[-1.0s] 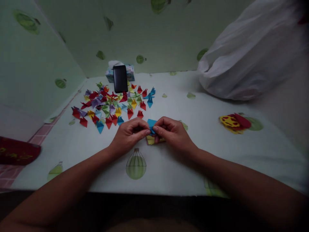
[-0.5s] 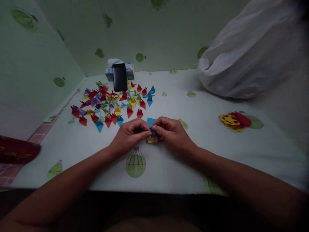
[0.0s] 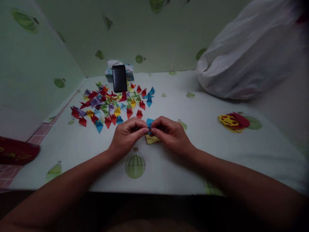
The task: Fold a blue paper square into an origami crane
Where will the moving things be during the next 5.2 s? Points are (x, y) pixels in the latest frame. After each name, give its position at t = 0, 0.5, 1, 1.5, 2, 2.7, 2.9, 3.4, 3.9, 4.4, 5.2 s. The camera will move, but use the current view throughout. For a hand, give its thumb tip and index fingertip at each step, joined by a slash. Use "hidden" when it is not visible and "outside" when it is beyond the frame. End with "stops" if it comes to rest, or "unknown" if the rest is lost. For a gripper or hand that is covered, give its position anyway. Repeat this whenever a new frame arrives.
left hand: (149, 129)/(147, 131) (151, 126)/(146, 130) (151, 127)/(146, 131) (151, 129)/(145, 124) (148, 131)/(148, 129) (150, 130)/(147, 130) (149, 130)/(146, 131) (150, 130)/(144, 125) (150, 128)/(147, 130) stops
right hand: (151, 130)/(152, 132) (150, 131)/(152, 133) (149, 131)/(154, 132) (150, 132)/(153, 134) (151, 133)/(156, 133) (150, 131)/(156, 131) (152, 125)/(154, 124) (150, 129)/(153, 131) stops

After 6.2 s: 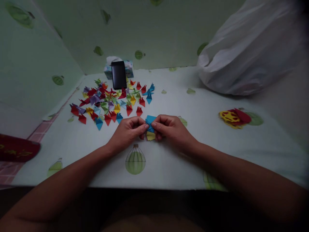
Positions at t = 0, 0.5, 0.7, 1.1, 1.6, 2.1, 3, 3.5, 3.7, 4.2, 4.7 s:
left hand: (151, 126)/(147, 130) (152, 128)/(147, 129) (151, 128)/(147, 130) (151, 131)/(146, 130) (152, 136)/(146, 134) (151, 139)/(146, 137) (151, 127)/(148, 129) (152, 128)/(146, 128) (152, 127)/(147, 128) (150, 125)/(148, 128) (151, 128)/(148, 129)
right hand: (148, 123)/(156, 131) (149, 122)/(156, 129) (150, 122)/(156, 129) (150, 125)/(156, 129) (150, 128)/(154, 132) (152, 129)/(153, 134) (151, 127)/(155, 132) stops

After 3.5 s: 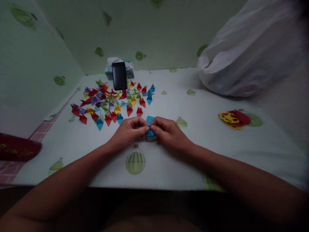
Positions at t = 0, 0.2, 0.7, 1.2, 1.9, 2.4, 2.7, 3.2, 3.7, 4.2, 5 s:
left hand: (152, 128)/(146, 129) (152, 128)/(147, 129) (150, 126)/(148, 128) (151, 128)/(148, 129) (150, 125)/(146, 125) (150, 126)/(146, 124) (149, 125)/(146, 125) (147, 123)/(145, 125) (149, 122)/(145, 124) (151, 126)/(144, 128) (151, 125)/(145, 128)

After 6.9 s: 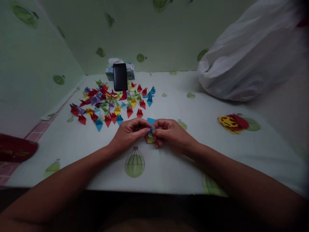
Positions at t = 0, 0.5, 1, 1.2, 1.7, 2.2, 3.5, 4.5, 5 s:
left hand: (152, 131)/(151, 129) (153, 132)/(148, 125) (153, 135)/(150, 127) (152, 131)/(149, 126) (151, 131)/(149, 127) (148, 130)/(149, 130) (148, 131)/(148, 129) (153, 132)/(149, 127) (152, 130)/(147, 123)
right hand: (150, 134)/(154, 132) (151, 133)/(153, 131) (150, 133)/(154, 132) (150, 132)/(153, 133) (149, 132)/(154, 133) (148, 132)/(153, 132) (149, 132)/(154, 132) (149, 127)/(154, 134) (149, 128)/(155, 134)

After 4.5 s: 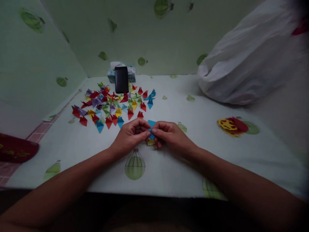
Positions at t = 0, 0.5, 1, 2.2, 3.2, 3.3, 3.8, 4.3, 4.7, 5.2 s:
left hand: (153, 134)/(150, 130) (153, 132)/(148, 126) (150, 128)/(149, 130) (149, 129)/(145, 128) (149, 130)/(146, 128) (150, 130)/(146, 128) (150, 131)/(145, 128) (148, 129)/(145, 127) stops

